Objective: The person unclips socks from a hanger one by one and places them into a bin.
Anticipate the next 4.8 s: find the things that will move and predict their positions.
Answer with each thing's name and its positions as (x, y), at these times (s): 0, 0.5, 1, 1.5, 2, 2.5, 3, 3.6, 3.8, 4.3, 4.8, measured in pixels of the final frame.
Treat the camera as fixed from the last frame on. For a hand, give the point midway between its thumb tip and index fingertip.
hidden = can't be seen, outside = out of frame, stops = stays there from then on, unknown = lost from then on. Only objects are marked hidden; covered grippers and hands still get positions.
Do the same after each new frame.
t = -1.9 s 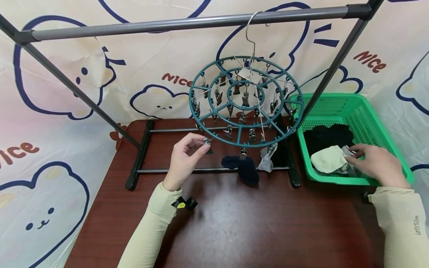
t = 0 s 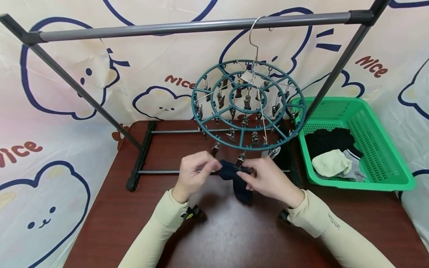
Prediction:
navy sock: (237, 177) (239, 184) (238, 184) (239, 184) (238, 184) (238, 185) (238, 187) (238, 189) (240, 190) (257, 183) (294, 166)
left hand: (214, 163) (236, 159) (238, 159) (237, 160) (237, 162) (236, 162) (235, 158) (230, 155) (226, 153) (218, 149) (212, 146)
right hand: (234, 176) (233, 176) (231, 173) (231, 175) (232, 176) (232, 179) (233, 184) (234, 187) (237, 188) (257, 181) (301, 165)

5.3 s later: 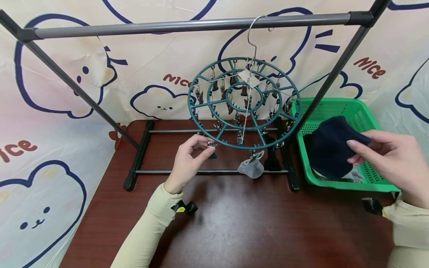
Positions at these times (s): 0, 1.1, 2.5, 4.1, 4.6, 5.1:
navy sock: (332, 147) (339, 137) (337, 136) (334, 142) (334, 142) (340, 143)
right hand: (344, 146) (346, 132) (343, 128) (342, 147) (343, 147) (350, 133)

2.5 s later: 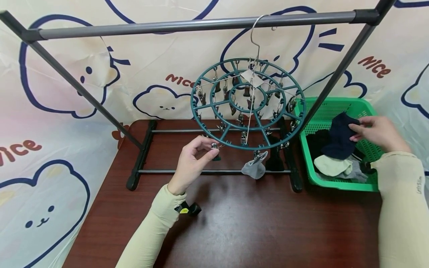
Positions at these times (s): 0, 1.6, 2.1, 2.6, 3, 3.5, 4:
left hand: (213, 148) (215, 148) (215, 148) (217, 150) (220, 152) (224, 153) (227, 157)
right hand: (347, 128) (346, 147) (346, 147) (354, 133) (336, 125) (288, 157) (263, 163)

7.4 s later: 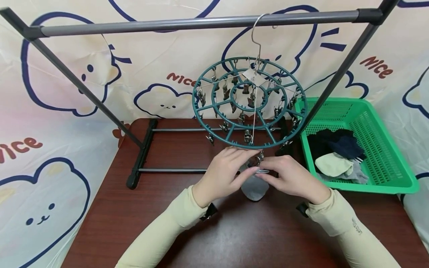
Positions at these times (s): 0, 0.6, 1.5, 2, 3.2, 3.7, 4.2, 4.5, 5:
light gray sock: (255, 185) (252, 186) (251, 185) (249, 186) (256, 189) (270, 185) (304, 162) (325, 152) (344, 133)
left hand: (254, 160) (254, 158) (252, 160) (251, 161) (250, 160) (247, 159) stops
right hand: (252, 176) (250, 178) (247, 175) (247, 176) (254, 184) (274, 182) (315, 165) (337, 151) (357, 127)

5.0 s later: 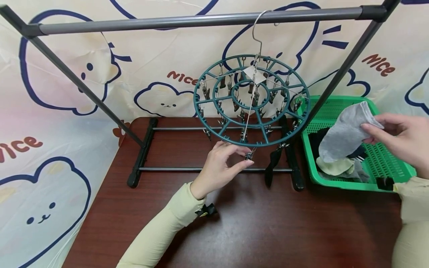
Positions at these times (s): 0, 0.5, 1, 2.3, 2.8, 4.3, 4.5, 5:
light gray sock: (346, 132) (342, 120) (333, 118) (325, 115) (334, 119) (336, 126) stops
left hand: (247, 158) (246, 158) (246, 158) (245, 157) (245, 158) (244, 157) (243, 157) (236, 157)
right hand: (359, 126) (353, 109) (343, 102) (330, 109) (345, 115) (351, 115) (345, 105) (294, 144)

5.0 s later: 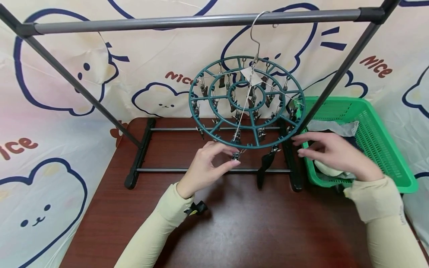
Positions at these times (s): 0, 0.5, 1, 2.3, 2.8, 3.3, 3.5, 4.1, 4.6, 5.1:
black sock: (265, 167) (262, 172) (255, 169) (252, 171) (253, 171) (252, 174) (253, 174) (252, 176) (255, 181) (280, 173)
left hand: (234, 158) (234, 157) (240, 169) (258, 157) (259, 156) (257, 156) stops
right hand: (292, 145) (267, 155) (260, 165) (251, 170) (252, 169) (256, 171) (256, 171) (253, 173) (259, 178) (291, 170)

